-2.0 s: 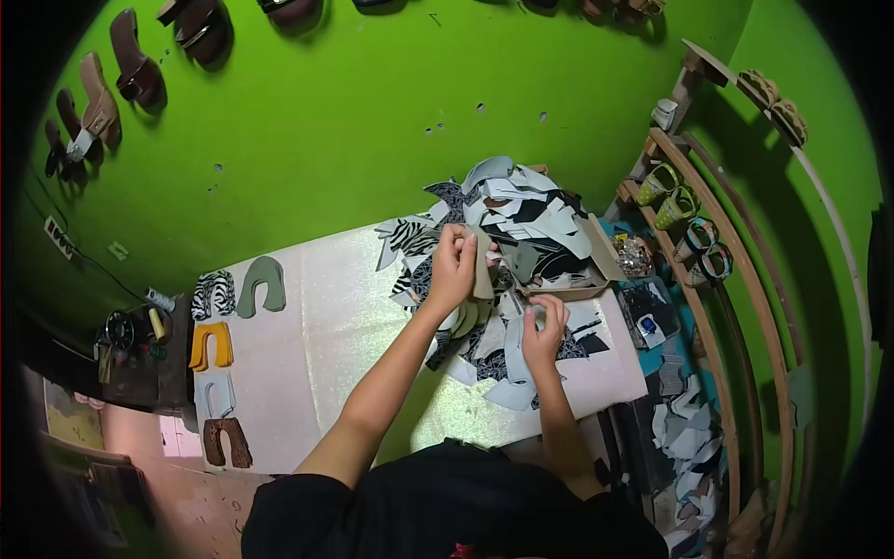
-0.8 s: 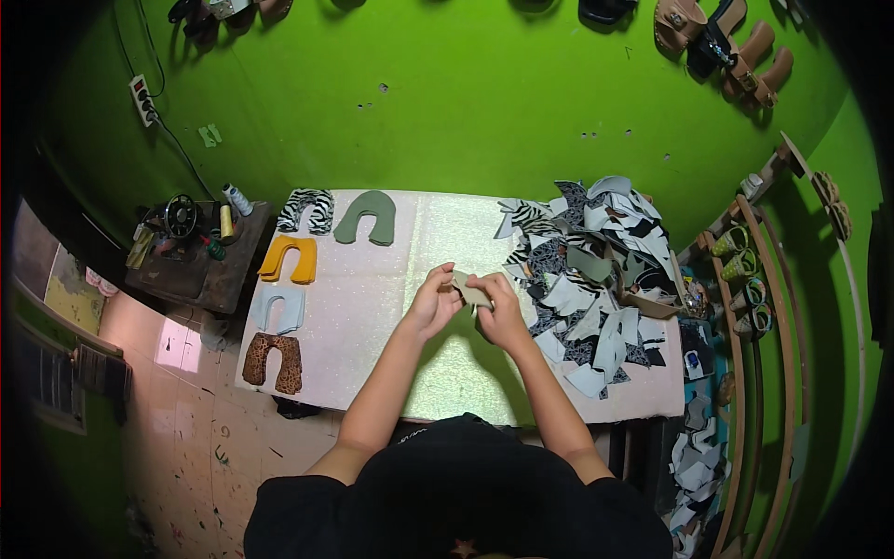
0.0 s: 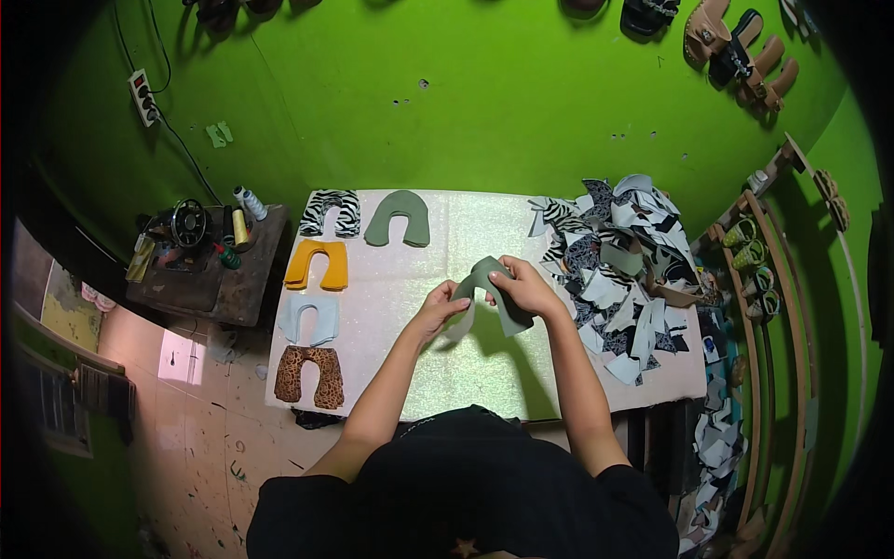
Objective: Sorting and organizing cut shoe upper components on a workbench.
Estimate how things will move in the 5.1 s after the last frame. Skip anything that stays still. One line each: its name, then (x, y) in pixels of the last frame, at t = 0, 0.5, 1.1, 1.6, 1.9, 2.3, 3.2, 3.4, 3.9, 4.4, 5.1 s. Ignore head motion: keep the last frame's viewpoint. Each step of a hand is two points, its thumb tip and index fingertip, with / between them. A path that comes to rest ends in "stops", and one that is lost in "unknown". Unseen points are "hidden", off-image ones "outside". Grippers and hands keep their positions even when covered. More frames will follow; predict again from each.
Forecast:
olive green U-shaped shoe upper: (483, 273) (470, 272) (437, 294) (429, 332) (420, 343) (420, 343) (438, 324) (439, 318) (425, 296) (399, 261) (392, 241)
left hand: (468, 300)/(462, 296) (446, 287)/(446, 287) (426, 296)/(439, 293) (430, 318)/(435, 315) (425, 318)/(433, 316) (426, 324)/(438, 323) (427, 330)/(436, 330) (428, 330)/(439, 331) (410, 325)/(411, 324) (375, 289)/(374, 280) (371, 270)/(368, 261)
right hand: (492, 273)/(487, 279) (484, 273)/(482, 293) (459, 318)/(462, 286) (447, 324)/(458, 292) (440, 329)/(447, 292) (442, 334)/(441, 309) (449, 324)/(455, 319) (458, 311)/(462, 310) (449, 307)/(455, 300) (426, 278)/(436, 266) (423, 267)/(427, 266)

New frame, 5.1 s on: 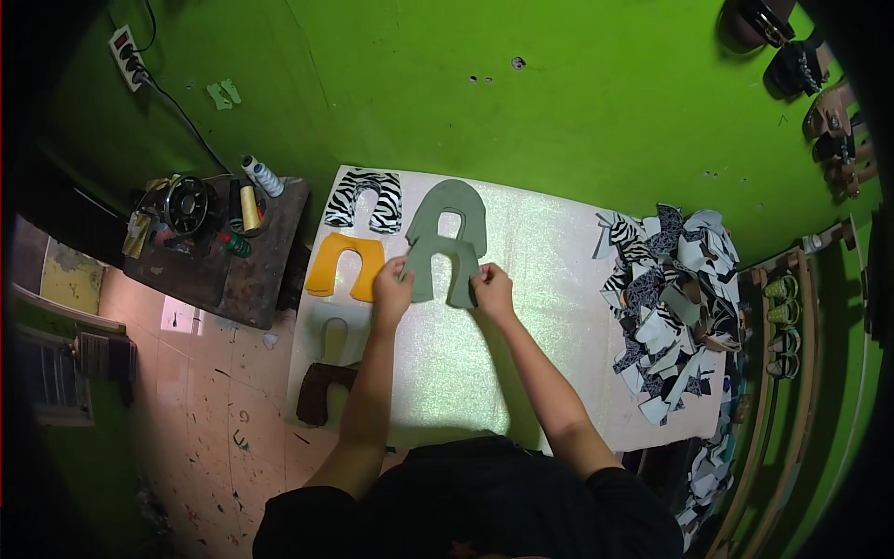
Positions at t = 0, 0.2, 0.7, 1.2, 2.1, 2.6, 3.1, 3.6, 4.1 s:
olive green U-shaped shoe upper: (441, 246) (449, 207) stops
olive green U-shaped shoe upper: (680, 306) (680, 306) (680, 306) (680, 306) (680, 306) (680, 306) (680, 306) (680, 306) (699, 323)
left hand: (411, 273)/(407, 261) (417, 229)/(409, 219) (417, 230)/(413, 213) (416, 236)/(415, 223) (499, 321)/(496, 304) (573, 366)/(575, 356) (625, 362)/(625, 351) (650, 347)/(651, 337) (684, 347)/(677, 347)
right hand: (474, 278)/(477, 276) (476, 239)/(481, 237) (480, 234)/(485, 226) (475, 238)/(486, 222) (535, 328)/(540, 315) (612, 351)/(620, 339) (702, 317)/(709, 302) (705, 315)/(706, 309) (718, 309)/(712, 310)

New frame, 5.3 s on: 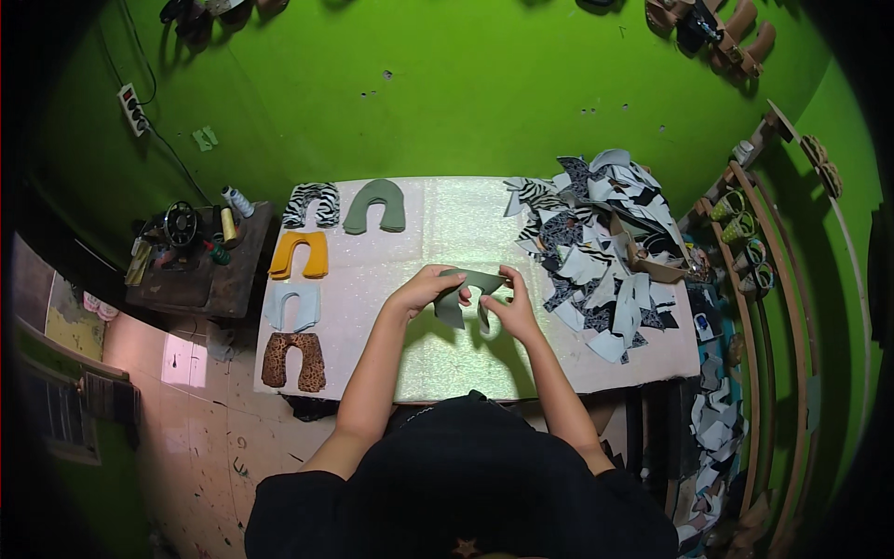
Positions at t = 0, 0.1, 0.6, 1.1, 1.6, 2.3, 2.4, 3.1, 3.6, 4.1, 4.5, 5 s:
olive green U-shaped shoe upper: (472, 279) (459, 280) (418, 264) (393, 228) (377, 194) stops
bunch of beige-backed U-shaped shoe uppers: hidden hidden hidden hidden hidden hidden hidden hidden hidden hidden (649, 192) (606, 221)
left hand: (465, 277)/(468, 286) (451, 277)/(455, 286) (398, 298)/(408, 302) (372, 246)/(377, 246) (354, 220)/(354, 208) (379, 237)/(371, 223) (397, 248)/(390, 236) (554, 286)/(554, 277) (585, 285)/(585, 278) (576, 288)/(576, 281) (576, 288)/(573, 283) (583, 252)/(577, 239)
right hand: (480, 300)/(502, 268) (476, 293)/(479, 282) (439, 266)/(441, 266) (423, 245)/(429, 234) (401, 215)/(404, 202) (409, 241)/(420, 220) (426, 252)/(436, 233) (606, 257)/(614, 246) (639, 240)/(635, 230) (637, 223)/(644, 221) (667, 188)/(658, 193) (623, 216)/(617, 213)

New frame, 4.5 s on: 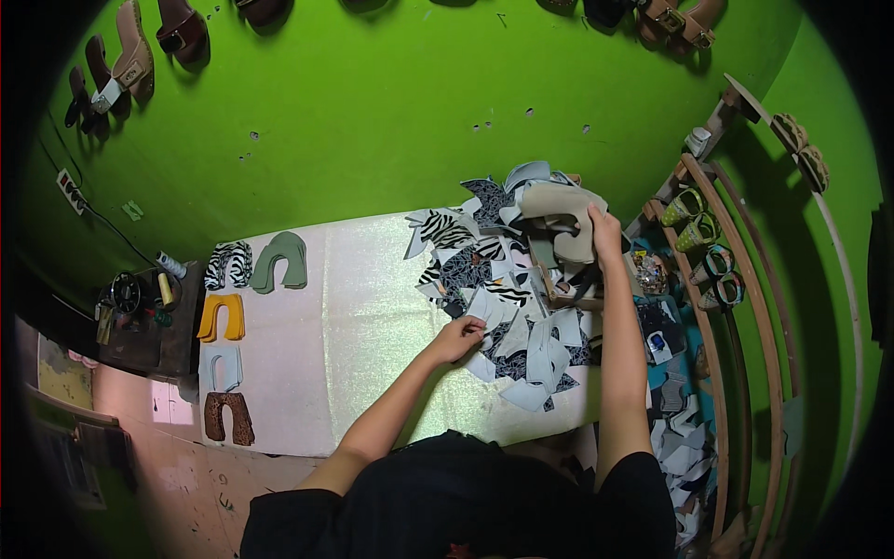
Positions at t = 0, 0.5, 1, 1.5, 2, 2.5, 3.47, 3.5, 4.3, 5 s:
olive green U-shaped shoe upper: hidden hidden hidden hidden hidden hidden hidden hidden (476, 291) (361, 322)
bunch of beige-backed U-shaped shoe uppers: (570, 210) (513, 255) (500, 282) stops
left hand: (483, 335)/(483, 327) (482, 298)/(478, 281) (493, 324)/(490, 303) (482, 326)/(484, 305) (480, 316)/(480, 303) (471, 315)/(462, 308) (476, 325)/(477, 308) (476, 325)/(477, 308) (477, 309)/(467, 287) (358, 335)/(375, 298)
right hand: (590, 204)/(581, 211) (532, 247)/(527, 243) (551, 270)/(550, 262) (516, 299)/(514, 288) (516, 316)/(514, 308) (497, 326)/(501, 321) (499, 325)/(501, 315) (499, 324)/(501, 314) (492, 312)/(503, 299) (387, 329)/(387, 316)

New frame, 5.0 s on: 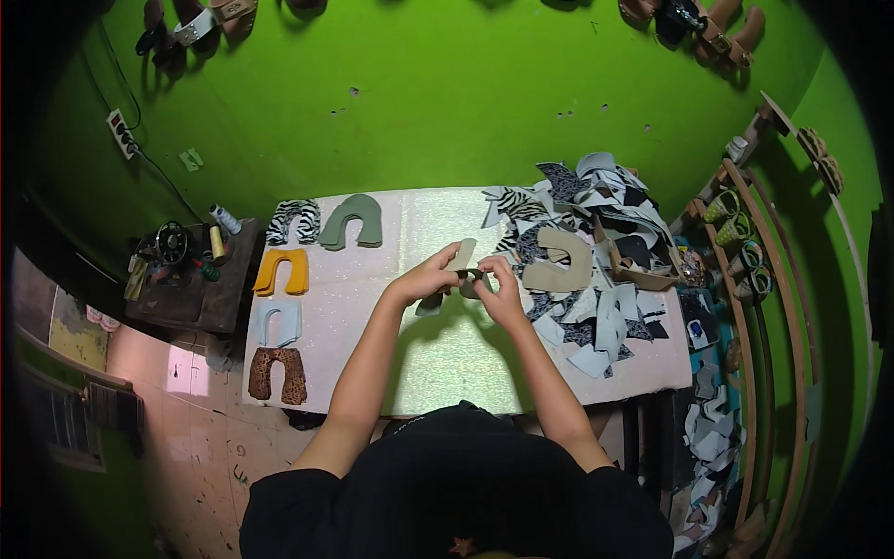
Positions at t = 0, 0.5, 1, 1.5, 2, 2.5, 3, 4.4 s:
olive green U-shaped shoe upper: (455, 273) (386, 278) (368, 286) (389, 288) (391, 296) (396, 287) (389, 285) (354, 211)
left hand: (458, 280)/(472, 250) (386, 267)/(387, 291) (370, 298)/(376, 295) (373, 289)/(390, 300) (399, 318)/(386, 284) (399, 299)/(395, 293) (385, 297)/(386, 301) (350, 235)/(335, 217)
right hand: (478, 282)/(478, 270) (401, 303)/(402, 281) (391, 295)/(396, 293) (409, 296)/(418, 303) (405, 292)/(414, 302) (414, 288)/(422, 290) (411, 288)/(412, 288) (377, 234)/(387, 223)

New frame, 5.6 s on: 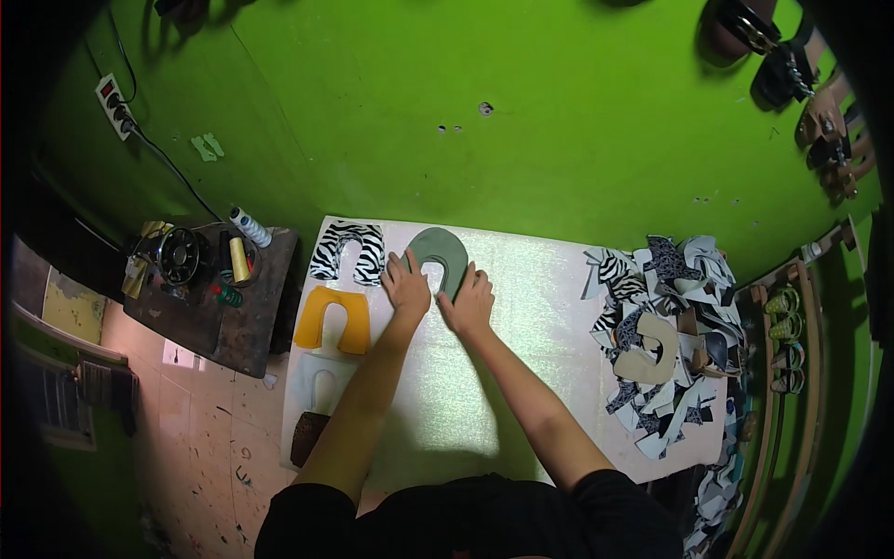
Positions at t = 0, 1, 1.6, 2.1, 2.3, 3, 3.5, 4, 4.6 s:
olive green U-shaped shoe upper: hidden hidden hidden (642, 352) (638, 348) (570, 396) (575, 397) (576, 392) (524, 363)
left hand: (423, 275)/(405, 251) (580, 409)/(583, 386) (622, 389)/(637, 362) (631, 363)/(638, 346) (633, 355)/(633, 348) (570, 380)/(576, 392) (575, 402)/(580, 397) (568, 400)/(573, 392) (501, 381)/(511, 368)
right hand: (444, 295)/(478, 266) (643, 370)/(663, 363) (638, 368)/(643, 366) (640, 357)/(636, 353) (629, 358)/(642, 343) (591, 381)/(585, 380) (587, 387)/(583, 381) (592, 384)/(589, 383) (546, 358)/(538, 360)

